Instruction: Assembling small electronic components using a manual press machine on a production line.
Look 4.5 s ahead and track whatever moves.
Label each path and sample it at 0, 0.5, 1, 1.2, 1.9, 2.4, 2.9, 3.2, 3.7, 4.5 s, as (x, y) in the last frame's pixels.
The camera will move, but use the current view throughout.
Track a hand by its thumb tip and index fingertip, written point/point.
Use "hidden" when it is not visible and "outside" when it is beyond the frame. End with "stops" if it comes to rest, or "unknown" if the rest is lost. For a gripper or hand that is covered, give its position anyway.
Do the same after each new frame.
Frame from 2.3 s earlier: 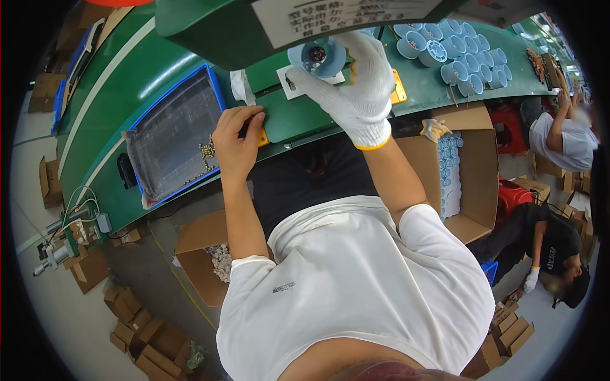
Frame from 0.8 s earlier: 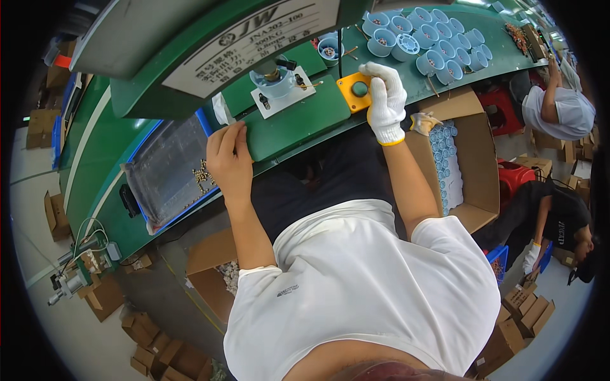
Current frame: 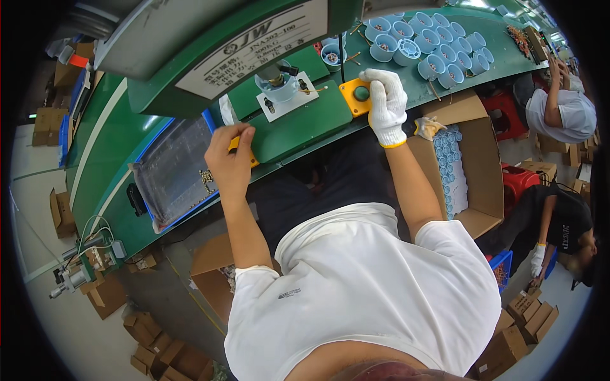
light blue plastic cup housing: (278, 85) (278, 85) (278, 85) (278, 85) (278, 85) (278, 85) (278, 85) (269, 75) hidden hidden
light blue plastic cup housing: hidden (334, 37) (334, 37) (334, 37) (334, 37) (334, 37) (334, 37) (334, 37) (334, 37) (333, 69)
left hand: (251, 127)/(246, 126) (280, 74)/(267, 69) (282, 74)/(272, 65) (258, 95)/(251, 87) (202, 164)/(198, 158) (203, 172)/(200, 169) (199, 179)/(195, 177) (199, 176)/(196, 175) stops
right hand: (372, 81)/(366, 76) (372, 81)/(366, 76) (373, 80)/(367, 75) (372, 87)/(367, 83) (377, 86)/(369, 81) (379, 86)/(370, 82) (344, 101)/(351, 81) (260, 90)/(270, 55) outside (328, 77)/(354, 46)

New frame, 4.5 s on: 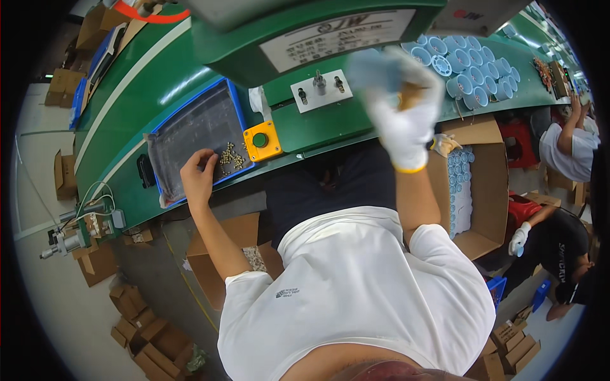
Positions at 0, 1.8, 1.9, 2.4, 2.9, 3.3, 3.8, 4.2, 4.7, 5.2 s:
light blue plastic cup housing: (372, 72) (317, 76) stops
left hand: (214, 157)/(210, 153) (282, 114)/(278, 112) (283, 114)/(277, 112) (278, 115)/(276, 109) (295, 83)/(288, 79) (319, 69)/(305, 60) (322, 69)/(309, 58) (322, 71)/(309, 58) (269, 140)/(262, 133) (257, 145)/(255, 140)
right hand: (368, 80)/(396, 55) (516, 244)/(515, 226) (500, 280)/(491, 274) (516, 217)/(517, 190) (387, 104)/(390, 96) (391, 102)/(393, 95) unknown

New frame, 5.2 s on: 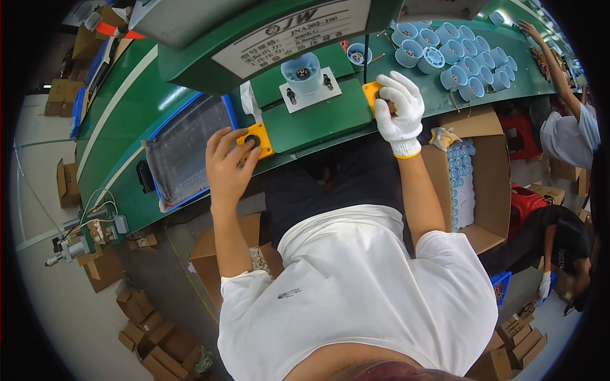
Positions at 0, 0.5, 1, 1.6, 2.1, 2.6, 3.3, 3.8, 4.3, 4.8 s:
light blue plastic cup housing: (303, 74) (303, 74) (303, 74) (317, 59) hidden hidden hidden hidden hidden hidden
light blue plastic cup housing: (358, 55) (358, 55) (358, 55) (358, 55) (358, 55) (358, 55) (395, 53) (305, 72) (304, 78) (304, 78)
left hand: (250, 147)/(247, 142) (231, 156)/(228, 150) (228, 152)/(226, 151) (223, 149)/(221, 147) (224, 148)/(221, 147) (222, 152)/(219, 150) (223, 147)/(220, 146) (223, 148)/(220, 148) (252, 158)/(250, 155) (255, 138)/(253, 136)
right hand: (378, 99)/(382, 93) (385, 100)/(386, 92) (384, 100)/(383, 90) (298, 79)/(317, 25) outside (356, 17)/(362, 8) (395, 60)/(413, 44) (291, 89)/(312, 50) (376, 95)/(379, 83) (381, 95)/(383, 93)

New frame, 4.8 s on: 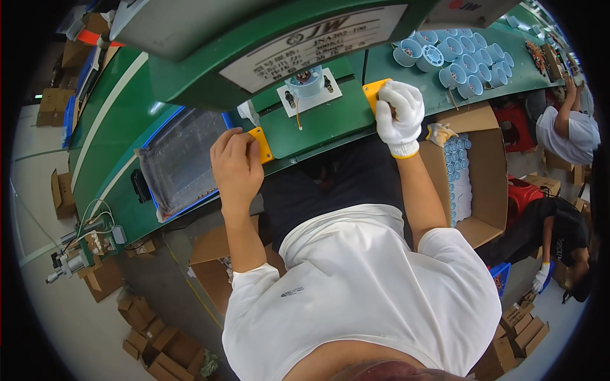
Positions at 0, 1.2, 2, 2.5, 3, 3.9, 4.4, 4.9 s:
left hand: (253, 143)/(251, 141) (261, 123)/(257, 123) (265, 124)/(263, 118) (272, 64)/(264, 54) (299, 73)/(287, 67) (251, 151)/(245, 149) (219, 168)/(215, 162) (221, 165)/(217, 164)

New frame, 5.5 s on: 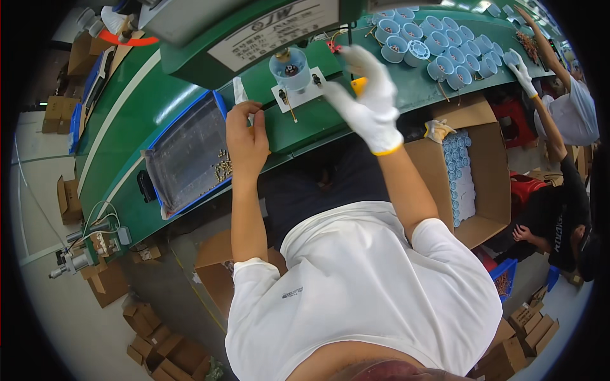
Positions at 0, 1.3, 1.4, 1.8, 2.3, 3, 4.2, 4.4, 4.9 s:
light blue plastic cup housing: (395, 49) (395, 50) (390, 51) (305, 75) (281, 65) (292, 76) stops
left hand: (256, 115)/(253, 111) (260, 115)/(256, 110) (259, 115)/(255, 111) (259, 116)/(253, 110) (260, 114)/(256, 109) (250, 149)/(247, 146) (259, 119)/(255, 115) (260, 118)/(256, 115) (291, 65)/(279, 63)
right hand: (324, 87)/(348, 54) (393, 57)/(403, 54) (387, 60)/(396, 57) (289, 94)/(310, 51) (260, 83)/(284, 47) (367, 89)/(368, 85) (371, 86)/(370, 78) stops

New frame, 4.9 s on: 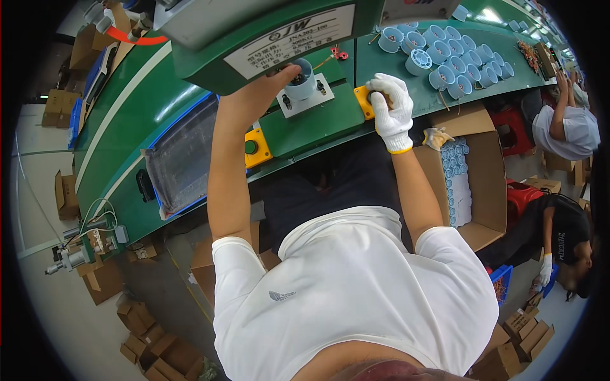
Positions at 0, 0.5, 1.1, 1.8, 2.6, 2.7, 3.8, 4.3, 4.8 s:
light blue plastic cup housing: (391, 39) (391, 39) (391, 39) (391, 39) (391, 39) (391, 39) hidden (387, 42) (304, 78)
left hand: (297, 70)/(284, 66) (301, 75)/(291, 65) (253, 150)/(246, 145) (221, 170)/(220, 168) (261, 117)/(255, 121) (262, 117)/(256, 121) (263, 117)/(256, 121) (264, 117)/(257, 122) (255, 117)/(252, 120)
right hand: (373, 94)/(372, 86) (373, 94)/(372, 84) (371, 94)/(372, 95) (373, 95)/(372, 93) (296, 95)/(319, 49) (293, 92)/(313, 45) (368, 15)/(374, 4) (385, 44)/(392, 36) (289, 95)/(311, 69)

